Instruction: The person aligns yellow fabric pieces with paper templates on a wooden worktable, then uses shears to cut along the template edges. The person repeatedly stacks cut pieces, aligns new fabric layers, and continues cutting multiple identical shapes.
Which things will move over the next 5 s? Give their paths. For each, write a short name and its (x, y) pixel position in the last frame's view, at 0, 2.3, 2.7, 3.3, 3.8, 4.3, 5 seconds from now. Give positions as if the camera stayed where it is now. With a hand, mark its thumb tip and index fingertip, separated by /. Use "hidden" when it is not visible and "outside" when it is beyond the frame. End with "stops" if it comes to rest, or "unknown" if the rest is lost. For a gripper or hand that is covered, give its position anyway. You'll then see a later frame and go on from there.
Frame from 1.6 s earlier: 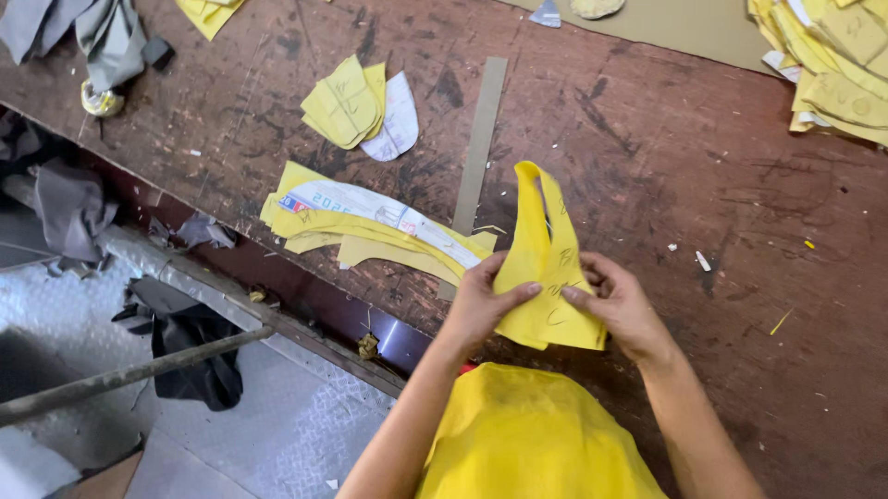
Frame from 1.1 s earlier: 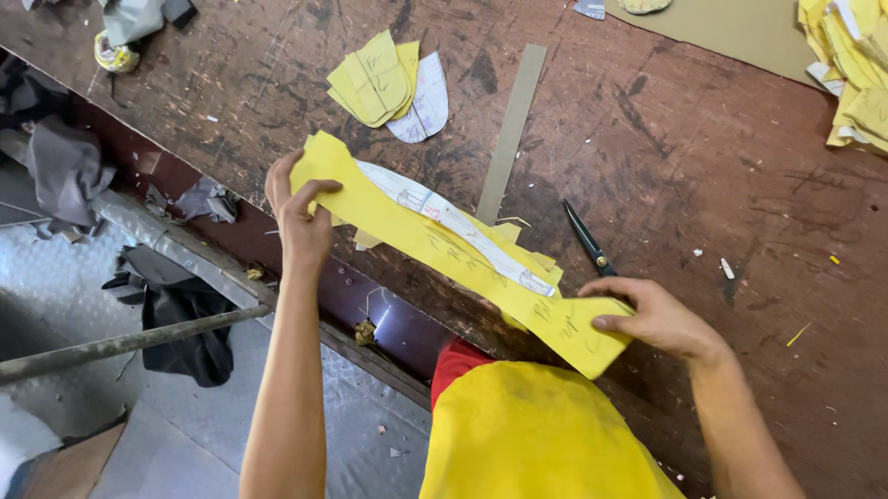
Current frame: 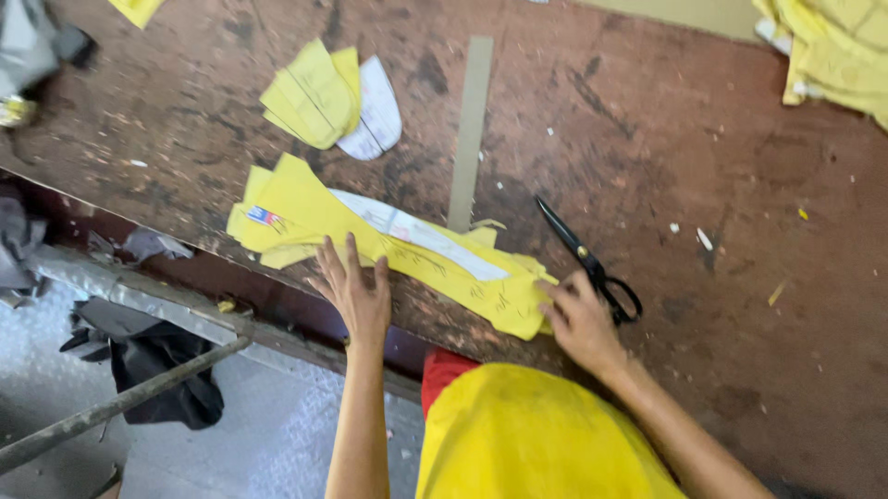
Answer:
long yellow paper template with flared ends: (405, 258) (423, 283) (419, 270) stops
yellow crescent template with writing: hidden outside (847, 117) (668, 155) (659, 163) (640, 129) (740, 72)
left hand: (386, 261)/(351, 235) (390, 241)/(371, 244) (490, 246)/(476, 214) (588, 184)/(590, 178) (531, 150)/(541, 141) (520, 117)/(548, 102) (512, 144)/(519, 107)
right hand: (542, 310)/(539, 286) (851, 112)/(886, 45) (821, 146)/(829, 137) (698, 230)/(691, 210) (637, 217)/(630, 211) (701, 203)/(711, 188) (843, 23)/outside

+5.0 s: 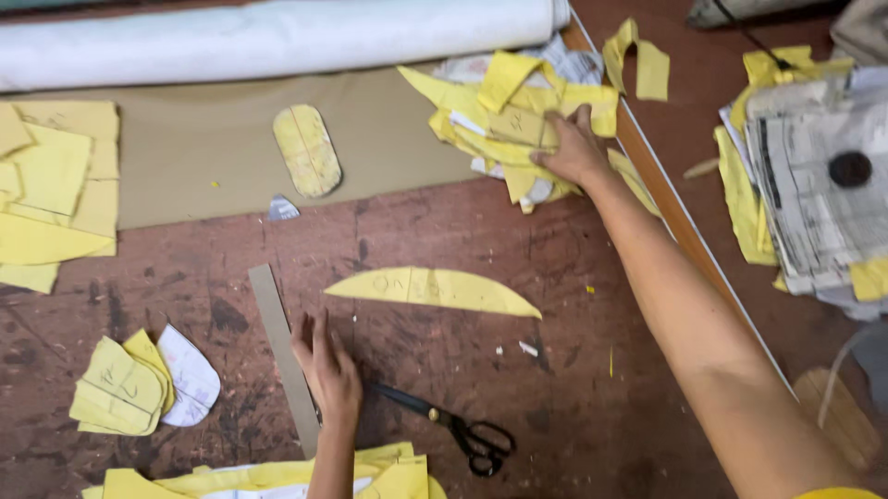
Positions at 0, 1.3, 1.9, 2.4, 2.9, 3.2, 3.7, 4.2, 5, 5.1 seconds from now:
yellow crescent template with writing: (437, 288) (437, 288) (437, 288) (437, 288) (449, 270) (454, 261) (463, 247) (323, 241) hidden hidden
plain yellow crescent template: hidden (504, 334) (437, 398) (437, 398) (448, 334) (378, 330) (283, 326) (208, 322) hidden hidden
tan-yellow crescent template: (524, 128) (583, 251) (506, 354) (417, 300) (440, 303) (456, 296) (444, 283) (328, 246) outside outside
left hand: (331, 341)/(322, 311) (379, 343)/(412, 307) (498, 363)/(457, 319) (343, 333)/(324, 314) (424, 313)/(419, 266) (429, 306)/(428, 258) (424, 291)/(419, 257) (292, 240)/(290, 231) (191, 221)/(159, 195) (290, 233)/(278, 202)
right hand: (541, 156)/(554, 118) (604, 255)/(602, 251) (530, 340)/(522, 328) (488, 293)/(489, 274) (484, 315)/(489, 285) (493, 304)/(494, 272) (504, 332)/(506, 304) (469, 320)/(469, 301) (459, 333)/(459, 315) (459, 332)/(461, 309)

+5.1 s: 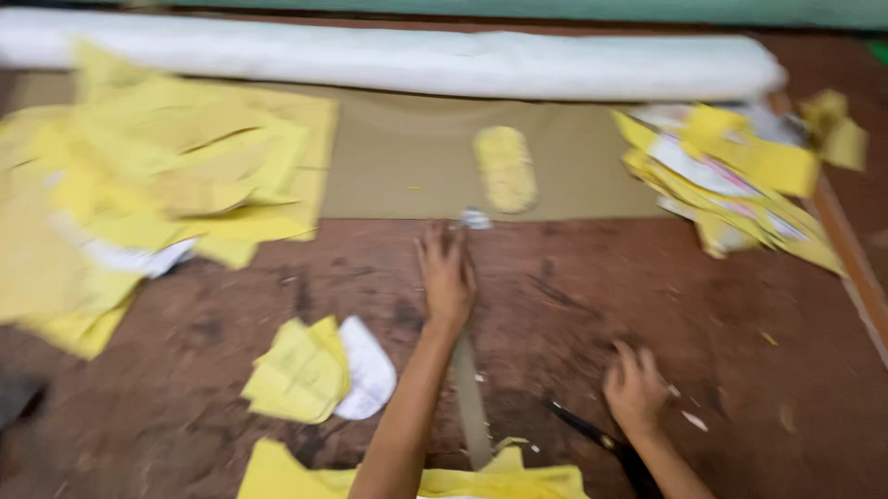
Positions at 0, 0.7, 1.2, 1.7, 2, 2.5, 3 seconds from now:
folded bright yellow paper template: (783, 168) (741, 124) (801, 181) (679, 352) (536, 352) (139, 225) (172, 190)
left hand: (460, 263)/(457, 234) (554, 274)/(548, 248) (550, 275)/(544, 250) (652, 362)/(632, 336) (504, 323)/(489, 306) (146, 228)/(124, 234) (431, 237)/(422, 212)
right hand: (613, 362)/(616, 340) (716, 149)/(755, 110) (797, 203)/(805, 200) (670, 384)/(665, 350) (601, 409)/(595, 377) (559, 384)/(559, 356) (646, 247)/(680, 221)

